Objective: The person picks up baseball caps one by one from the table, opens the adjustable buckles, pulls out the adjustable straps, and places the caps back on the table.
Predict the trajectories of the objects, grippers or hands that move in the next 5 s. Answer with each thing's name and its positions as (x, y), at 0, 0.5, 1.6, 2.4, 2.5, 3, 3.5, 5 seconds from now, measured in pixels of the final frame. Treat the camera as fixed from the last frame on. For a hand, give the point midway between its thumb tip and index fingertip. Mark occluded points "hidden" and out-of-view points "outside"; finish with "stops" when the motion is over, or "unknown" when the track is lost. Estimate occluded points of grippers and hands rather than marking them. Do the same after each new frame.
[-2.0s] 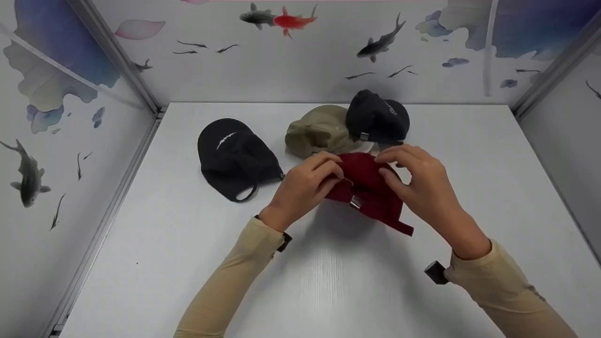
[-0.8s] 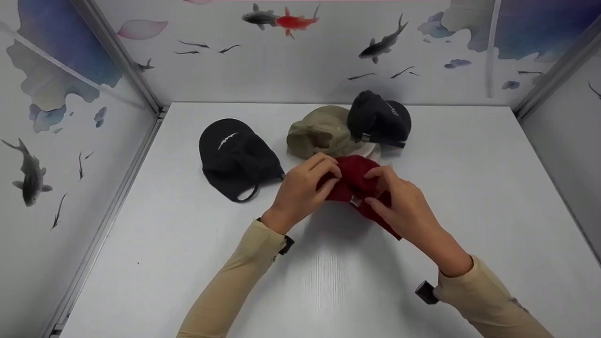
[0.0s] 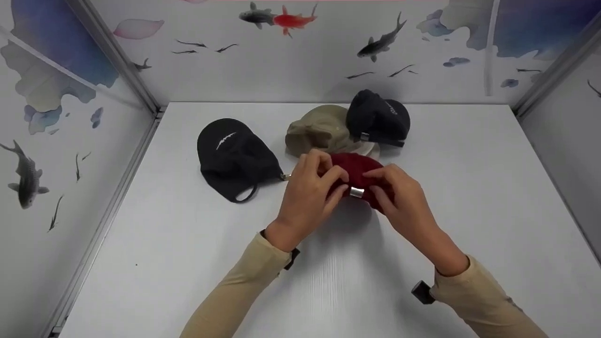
left hand: (350, 182) (354, 190) (352, 190) (356, 190) (357, 190) (349, 191) (352, 192) (355, 193)

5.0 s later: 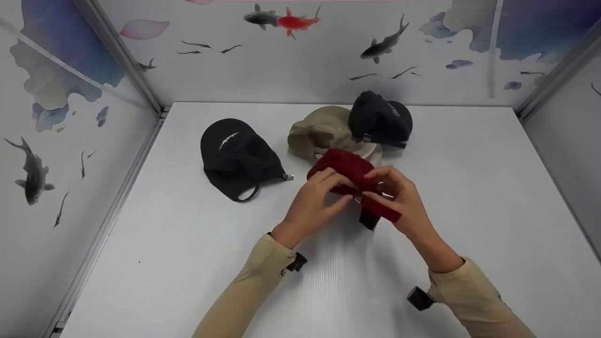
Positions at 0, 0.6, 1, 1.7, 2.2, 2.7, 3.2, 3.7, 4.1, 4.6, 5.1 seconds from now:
left hand: (356, 193) (357, 196) (351, 194) (335, 190) (346, 194) (357, 198) (351, 198) (341, 194) (327, 186) (326, 175) (330, 177)

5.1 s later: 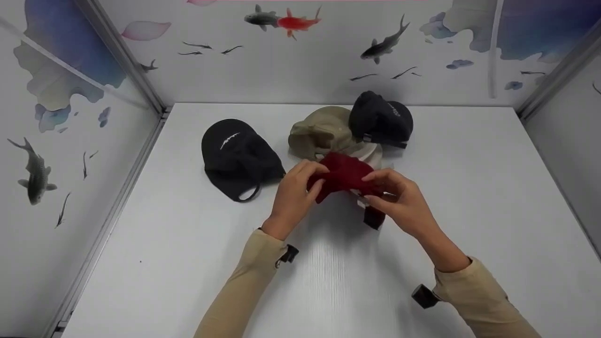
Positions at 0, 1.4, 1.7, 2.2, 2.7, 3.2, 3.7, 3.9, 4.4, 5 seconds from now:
red baseball cap: (347, 177) (362, 189) (362, 195) (363, 200) (376, 202) (399, 186) (403, 182) (408, 181) (434, 166) (451, 174)
left hand: (331, 177) (333, 175) (332, 174) (330, 171) (342, 185) (350, 193) (368, 190) (366, 199) (362, 197) (346, 195)
right hand: (368, 190) (365, 173) (362, 172) (360, 174) (372, 175) (403, 159) (414, 152) (419, 152) (452, 136) (465, 158)

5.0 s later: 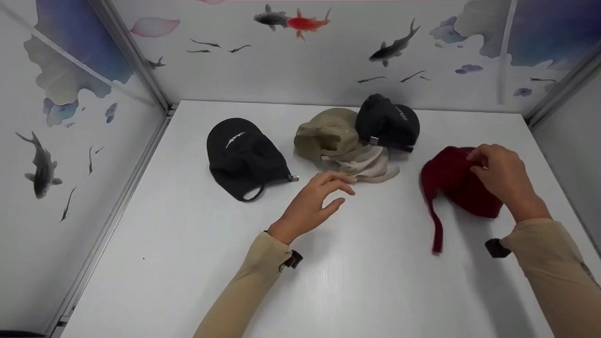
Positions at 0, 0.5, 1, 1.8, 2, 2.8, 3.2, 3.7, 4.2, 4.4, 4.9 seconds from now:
red baseball cap: (460, 180) (462, 172) (468, 157) (477, 149) stops
khaki baseball cap: (329, 134) (329, 134) (329, 134) (336, 135) (336, 136) (336, 145) (338, 149) (339, 166) (342, 177) (343, 181) (343, 183)
left hand: (352, 198) (338, 170) (329, 133) (323, 141) (325, 138) (333, 119) (335, 119) (340, 134) (350, 148) stops
right hand: (473, 165) (471, 164) (478, 168) (477, 173) (473, 175) (432, 170) (395, 172) (365, 186) (363, 193) (367, 196) (371, 199)

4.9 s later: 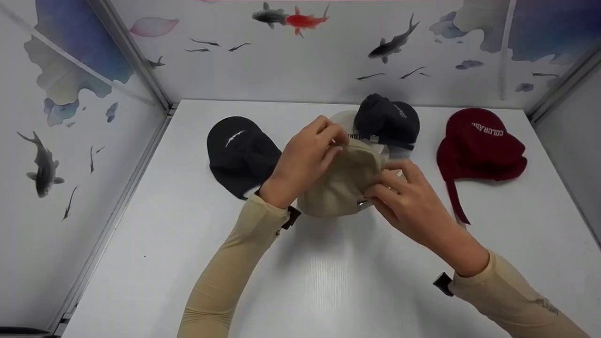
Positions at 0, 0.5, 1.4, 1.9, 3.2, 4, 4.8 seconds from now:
left hand: (349, 146) (348, 148) (348, 165) (357, 200) (354, 197) stops

